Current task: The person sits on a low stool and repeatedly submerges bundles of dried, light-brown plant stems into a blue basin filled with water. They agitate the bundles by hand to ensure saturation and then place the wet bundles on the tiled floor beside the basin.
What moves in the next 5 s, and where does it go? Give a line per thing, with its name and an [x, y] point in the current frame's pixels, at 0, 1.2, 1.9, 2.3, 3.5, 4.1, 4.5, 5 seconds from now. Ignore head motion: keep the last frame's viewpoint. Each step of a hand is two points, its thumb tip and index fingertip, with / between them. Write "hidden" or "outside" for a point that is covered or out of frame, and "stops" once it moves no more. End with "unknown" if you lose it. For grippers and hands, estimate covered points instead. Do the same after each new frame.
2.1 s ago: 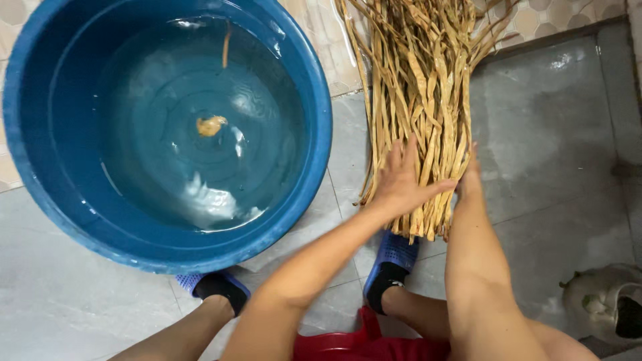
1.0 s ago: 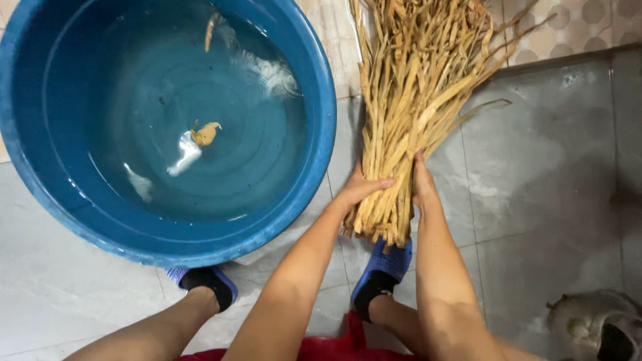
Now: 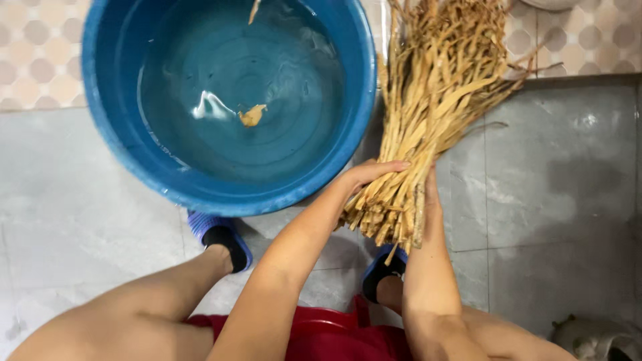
bundle of dried plant stems: [426, 112] outside [23, 237] [65, 205] [3, 232] stops
blue plastic basin: [233, 82] [233, 82] [233, 82] [233, 82] [225, 90] [296, 103] [338, 114] [364, 112]
left hand: [405, 165]/[408, 168] outside [55, 315]/[63, 275] [118, 292]/[77, 264] [171, 167]/[167, 165] [207, 149]/[200, 149] [242, 139]/[231, 135] [266, 118]/[255, 116]
right hand: [436, 150]/[405, 141] outside [117, 263]/[141, 260] [160, 229]/[167, 227] [307, 191]/[310, 191] [349, 215]/[347, 215] [378, 226]/[375, 225] [409, 228]/[386, 220]

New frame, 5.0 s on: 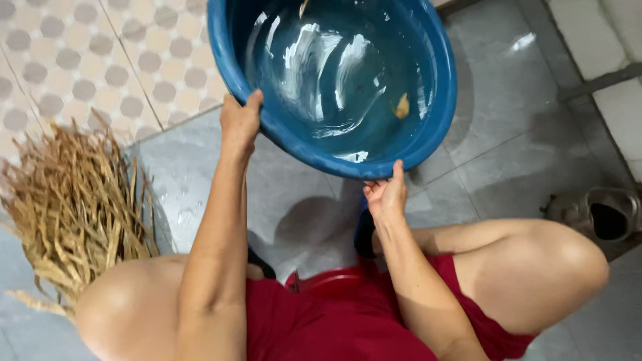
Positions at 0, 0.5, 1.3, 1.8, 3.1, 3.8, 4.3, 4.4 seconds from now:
blue plastic basin: [334, 70] [358, 59] [381, 83] [377, 92] [416, 69] [461, 47] [490, 85] [499, 83]
left hand: [259, 96]/[248, 101] [296, 72]/[287, 77] [338, 86]/[322, 94] [337, 86]/[323, 94] [300, 88]/[292, 68] [288, 85]/[294, 75] [300, 93]/[302, 85] [295, 89]/[295, 80]
right hand: [400, 161]/[380, 164] [420, 153]/[401, 154] [439, 173]/[423, 167] [434, 174]/[405, 186] [414, 72]/[439, 52] [510, 32]/[524, 33] [536, 30]/[541, 31] [542, 32]/[548, 31]

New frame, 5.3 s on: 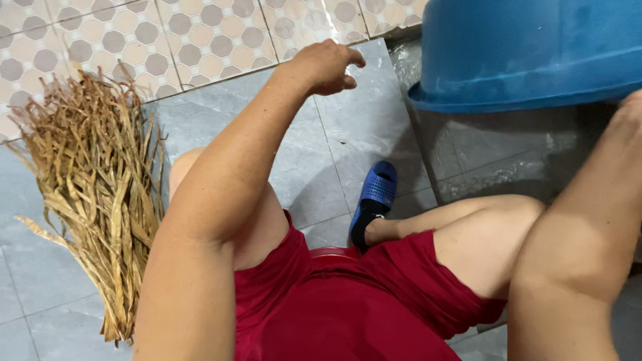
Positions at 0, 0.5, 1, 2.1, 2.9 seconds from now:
bundle of dried plant stems: [105, 206] [105, 206] [105, 206] [105, 206] [123, 200]
blue plastic basin: [537, 50] [509, 39] [448, 27] [353, 29] [319, 35]
left hand: [352, 87]/[360, 64] [342, 102]/[348, 76] [343, 110]/[351, 87] [81, 116]/[67, 120] [134, 239]/[99, 255]
right hand: [622, 61]/[630, 55] [590, 32]/[601, 23] [497, 8]/outside [346, 99]/[343, 71] [249, 181]/[246, 177]

